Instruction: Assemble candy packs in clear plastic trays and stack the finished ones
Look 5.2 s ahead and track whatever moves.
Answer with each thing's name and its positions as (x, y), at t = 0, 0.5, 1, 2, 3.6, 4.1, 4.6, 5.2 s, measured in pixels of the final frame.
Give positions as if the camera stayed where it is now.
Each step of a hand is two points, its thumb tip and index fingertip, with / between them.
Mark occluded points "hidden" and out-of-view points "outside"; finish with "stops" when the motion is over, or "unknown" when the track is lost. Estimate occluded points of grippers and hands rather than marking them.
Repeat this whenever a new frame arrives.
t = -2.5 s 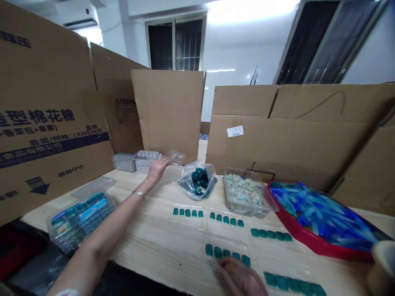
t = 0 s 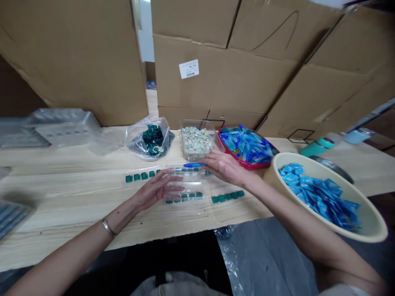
clear plastic tray: (185, 183) (185, 185) (188, 187) (181, 173) (184, 182) stops
blue candy tube: (194, 165) (183, 169) (185, 171) (177, 161) (182, 168) stops
light blue sachet: hidden hidden hidden (185, 175) (193, 186) stops
left hand: (171, 177)/(176, 171) (171, 175)/(177, 172) (172, 178)/(177, 175) (165, 170)/(168, 168) (170, 174)/(174, 170) stops
right hand: (204, 168)/(198, 164) (276, 158)/(271, 161) unknown

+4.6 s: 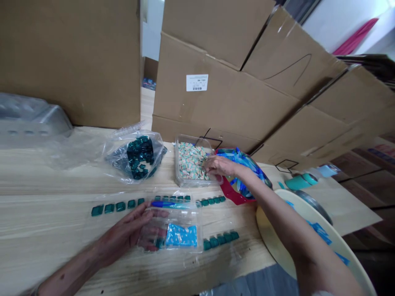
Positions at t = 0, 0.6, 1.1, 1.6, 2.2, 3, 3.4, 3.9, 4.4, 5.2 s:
clear plastic tray: (173, 226) (174, 229) (172, 228) (172, 228) (171, 227) (171, 226) (171, 227) (170, 226) (165, 217) (160, 220)
blue candy tube: (171, 205) (172, 206) (171, 205) (171, 205) (170, 206) (170, 205) (170, 205) (169, 205) (165, 200) (159, 206)
light blue sachet: (182, 236) (182, 238) (181, 237) (181, 237) (181, 237) (181, 236) (181, 237) (180, 236) (176, 225) (179, 228)
small white seasoning packet: hidden hidden hidden hidden hidden hidden hidden hidden (188, 176) (147, 229)
left hand: (152, 216)/(159, 206) (153, 217)/(161, 208) (154, 216)/(161, 206) (154, 215)/(161, 207) (154, 215)/(161, 207) (154, 215)/(162, 208) (153, 215)/(161, 207) (153, 214)/(160, 207) (148, 208)/(155, 204) (147, 213)/(150, 209)
right hand: (207, 174)/(210, 175) (196, 165)/(196, 165) (198, 164)/(196, 165) unknown

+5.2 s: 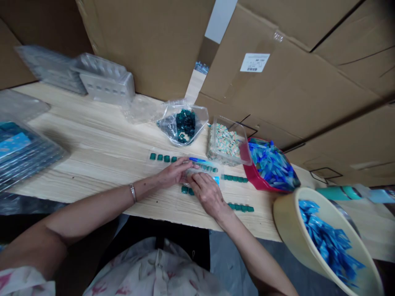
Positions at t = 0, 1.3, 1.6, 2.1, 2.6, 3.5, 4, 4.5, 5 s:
clear plastic tray: (201, 172) (202, 172) (205, 173) (205, 174) (204, 171) (205, 174) (139, 180) (102, 220) (112, 229)
blue candy tube: (202, 162) (204, 161) (205, 161) (205, 162) (205, 160) (206, 161) (131, 162) (91, 207) (88, 222)
light blue sachet: (215, 180) hidden (212, 180) (213, 182) (212, 178) (212, 182) (154, 182) (121, 213) (128, 219)
strip of five green candies: (167, 159) (167, 159) (167, 159) (167, 159) (167, 159) (167, 159) (167, 159) (167, 159) (116, 194)
small white seasoning packet: (190, 175) hidden (192, 175) (192, 176) (192, 174) (190, 173) (115, 193) (84, 241) (104, 242)
left hand: (193, 164)/(193, 163) (192, 165)/(196, 161) (194, 164)/(197, 162) (195, 165)/(198, 163) (194, 163)/(196, 162) (193, 161)/(196, 160) (116, 180)/(122, 168) (76, 231)/(78, 224) (69, 232)/(98, 216)
right hand: (191, 184)/(185, 183) (195, 180)/(189, 180) (230, 150)/(224, 149) (238, 146)/(236, 149) (229, 151)/(226, 151) (244, 151)/(240, 152) (195, 172)/(191, 171) (168, 179)/(164, 179) (137, 221)/(141, 222)

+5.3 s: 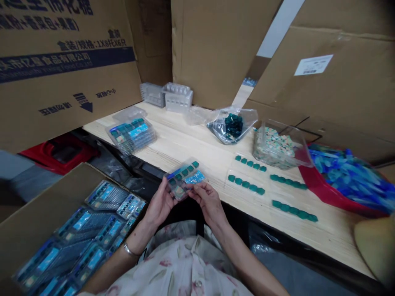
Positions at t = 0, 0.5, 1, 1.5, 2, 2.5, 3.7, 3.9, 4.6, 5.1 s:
clear plastic tray: (185, 179) (186, 181) (183, 174) (184, 163) (186, 157) (189, 164) stops
blue candy tube: (176, 171) (178, 171) (176, 164) (178, 154) (180, 147) hidden (187, 156) stops
light blue sachet: (194, 178) (193, 182) (192, 177) (192, 168) (194, 161) (196, 167) (198, 169) (196, 170) hidden hidden
strip of five green candies: (185, 173) (184, 174) (184, 169) (184, 160) (186, 151) (190, 158) (197, 142) stops
small white seasoning packet: (178, 191) (175, 192) (173, 185) (173, 174) (176, 166) (182, 169) (183, 172) (183, 173) hidden hidden
left hand: (167, 179)/(176, 175) (169, 182)/(171, 177) (168, 174)/(170, 166) (170, 163)/(172, 154) (173, 155)/(174, 148) (171, 155)/(181, 156) (177, 161)/(180, 157) stops
right hand: (196, 185)/(195, 189) (205, 169)/(204, 164) (204, 166)/(201, 160) (203, 162)/(202, 153) (204, 158)/(204, 151) (204, 159)/(207, 157) (208, 146)/(211, 142) (192, 167)/(189, 166) (182, 173)/(183, 175) (183, 175)/(183, 177)

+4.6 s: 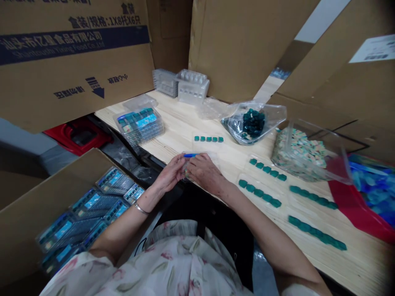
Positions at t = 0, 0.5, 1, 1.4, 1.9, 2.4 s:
clear plastic tray: (199, 166) (198, 165) (199, 165) (198, 167) (193, 171) (191, 172)
blue candy tube: (192, 155) (194, 156) (194, 154) (193, 157) (188, 160) (184, 162)
light blue sachet: hidden hidden (206, 170) (205, 173) (201, 176) (198, 177)
small white seasoning packet: hidden hidden (189, 171) (187, 175) (181, 179) (179, 181)
left hand: (186, 160)/(188, 155) (185, 160)/(188, 155) (185, 159)/(188, 154) (184, 161)/(186, 156) (176, 166)/(180, 159) (173, 165)/(180, 161)
right hand: (187, 172)/(188, 173) (188, 174)/(188, 176) (204, 157)/(201, 156) (217, 151)/(216, 150) (210, 153)/(206, 139) (208, 152)/(205, 133)

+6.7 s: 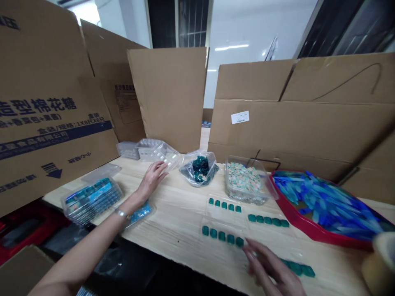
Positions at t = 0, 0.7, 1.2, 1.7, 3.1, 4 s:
clear plastic tray: (167, 156) (242, 208) (229, 214) (228, 213) (229, 210) (228, 210)
left hand: (167, 175)/(170, 166) (218, 222)/(211, 195) (223, 200)/(221, 196) (218, 203)/(220, 200) stops
right hand: (243, 253)/(240, 231) (255, 216)/(253, 212) (274, 193)/(271, 190) unknown

